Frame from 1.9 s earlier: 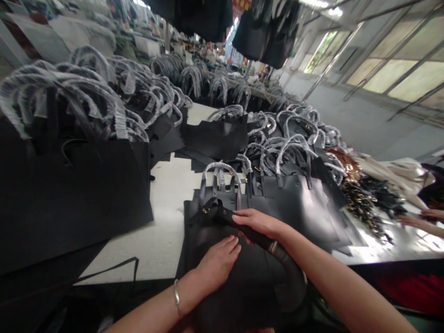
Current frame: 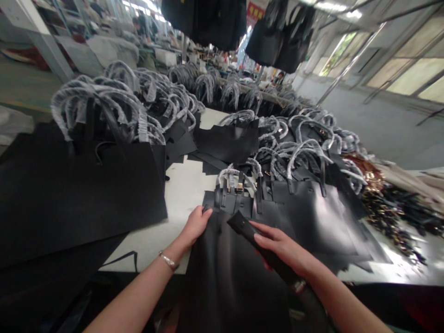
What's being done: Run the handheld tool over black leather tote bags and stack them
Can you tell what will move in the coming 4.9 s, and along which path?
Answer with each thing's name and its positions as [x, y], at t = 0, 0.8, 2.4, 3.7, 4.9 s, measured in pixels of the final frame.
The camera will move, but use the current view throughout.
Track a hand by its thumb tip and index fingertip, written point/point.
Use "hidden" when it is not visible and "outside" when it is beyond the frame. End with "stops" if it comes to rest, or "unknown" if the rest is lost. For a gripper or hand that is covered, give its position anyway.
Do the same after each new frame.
black handheld tool with hose: [261, 245] [250, 236] hidden [273, 262] [270, 261]
black leather tote bag with gold clasp: [234, 273] [231, 272] [226, 245] [235, 272] [235, 273]
left hand: [211, 210]/[207, 214] [212, 211]/[212, 215] [230, 199]/[231, 196] [239, 242]/[241, 245] [246, 260]/[246, 251]
right hand: [253, 235]/[248, 224] [243, 227]/[237, 218] unknown

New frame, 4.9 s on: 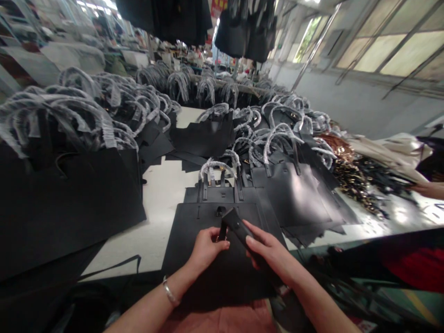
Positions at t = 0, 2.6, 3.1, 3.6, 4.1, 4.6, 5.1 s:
black handheld tool with hose: [247, 240] [253, 247] [264, 226] [250, 210] [247, 203] [250, 215] [240, 198]
black leather tote bag with gold clasp: [222, 259] [32, 203] [1, 209] stops
left hand: [228, 244]/[229, 237] [90, 126]/[58, 107] [231, 241]/[234, 218] [233, 254]/[236, 226] [236, 256]/[236, 228] [238, 258]/[237, 228] unknown
right hand: [249, 241]/[245, 225] [259, 251]/[256, 237] [258, 215]/[259, 211] [243, 201]/[241, 201] [241, 194]/[238, 192] [241, 203]/[239, 208] [234, 188]/[233, 193]

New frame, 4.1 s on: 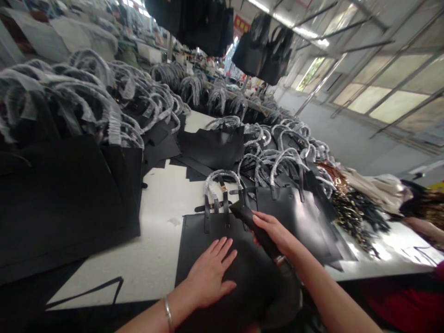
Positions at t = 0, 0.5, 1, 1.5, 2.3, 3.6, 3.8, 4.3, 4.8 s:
black handheld tool with hose: [255, 228] [257, 242] [250, 222] [228, 224] [212, 234] [218, 245] [219, 245] [221, 245] [216, 243]
right hand: [250, 217]/[245, 213] [250, 229]/[244, 232] [245, 211]/[241, 214] [221, 211]/[221, 218] [200, 225]/[200, 230] [209, 235]/[207, 228] [210, 235]/[207, 229] [214, 233]/[211, 223] [205, 231]/[201, 222]

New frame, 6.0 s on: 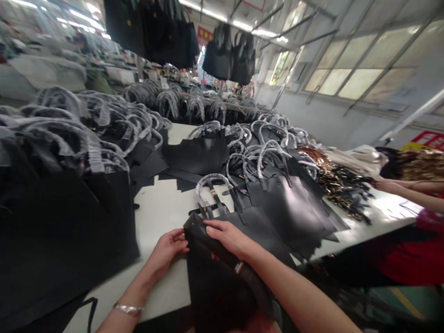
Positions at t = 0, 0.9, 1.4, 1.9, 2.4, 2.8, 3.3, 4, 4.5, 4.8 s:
black handheld tool with hose: [211, 240] [318, 280] [350, 305] [333, 286] [276, 261] [275, 253] [267, 248] [253, 249] [246, 254] [245, 261]
black leather tote bag with gold clasp: [232, 273] hidden hidden [237, 278] [234, 283] [234, 283] [234, 283] [234, 283] [233, 291] [232, 286]
right hand: [207, 230]/[202, 223] [307, 275]/[302, 253] [339, 290]/[334, 270] [326, 279]/[323, 258] [268, 259]/[261, 240] [262, 246]/[257, 243] [252, 241]/[246, 230] [240, 250]/[234, 244] [236, 255]/[231, 236] [235, 264]/[229, 241]

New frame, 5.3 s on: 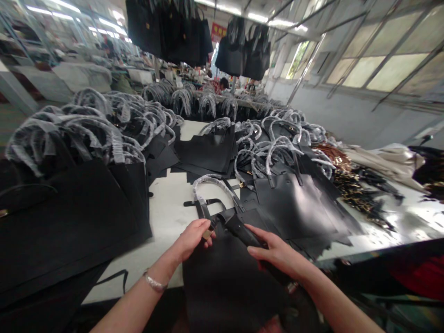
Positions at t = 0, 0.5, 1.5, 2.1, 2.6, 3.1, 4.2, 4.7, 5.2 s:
black handheld tool with hose: [255, 247] [257, 251] [250, 257] [253, 259] [241, 260] [238, 261] hidden hidden [273, 252]
black leather tote bag with gold clasp: [232, 273] [232, 280] [235, 282] [235, 283] [236, 281] [236, 278] [157, 242] [92, 237] [89, 266]
left hand: [213, 219]/[213, 230] [224, 230]/[227, 232] [230, 251]/[231, 251] [232, 256]/[232, 252] [204, 229]/[204, 221] [205, 229]/[203, 222] [153, 178]/[151, 169] [98, 180]/[91, 168] [236, 248]/[235, 226]
right hand: [248, 249]/[243, 226] [252, 249]/[241, 232] [248, 263]/[241, 239] [251, 264]/[243, 239] [234, 262]/[228, 243] [226, 260]/[218, 250] unknown

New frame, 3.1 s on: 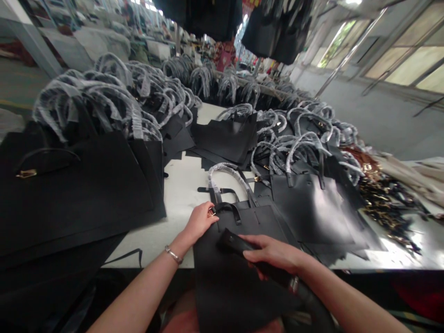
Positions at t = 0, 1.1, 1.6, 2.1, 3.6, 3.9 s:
black handheld tool with hose: [253, 257] hidden hidden [287, 253] [290, 219] [280, 232]
black leather tote bag with gold clasp: [243, 270] [177, 225] [112, 209] [106, 233] stops
left hand: [216, 218]/[215, 210] [176, 160]/[174, 149] [119, 153]/[112, 140] [247, 242]/[247, 220] [242, 250]/[248, 230] [236, 242]/[233, 237]

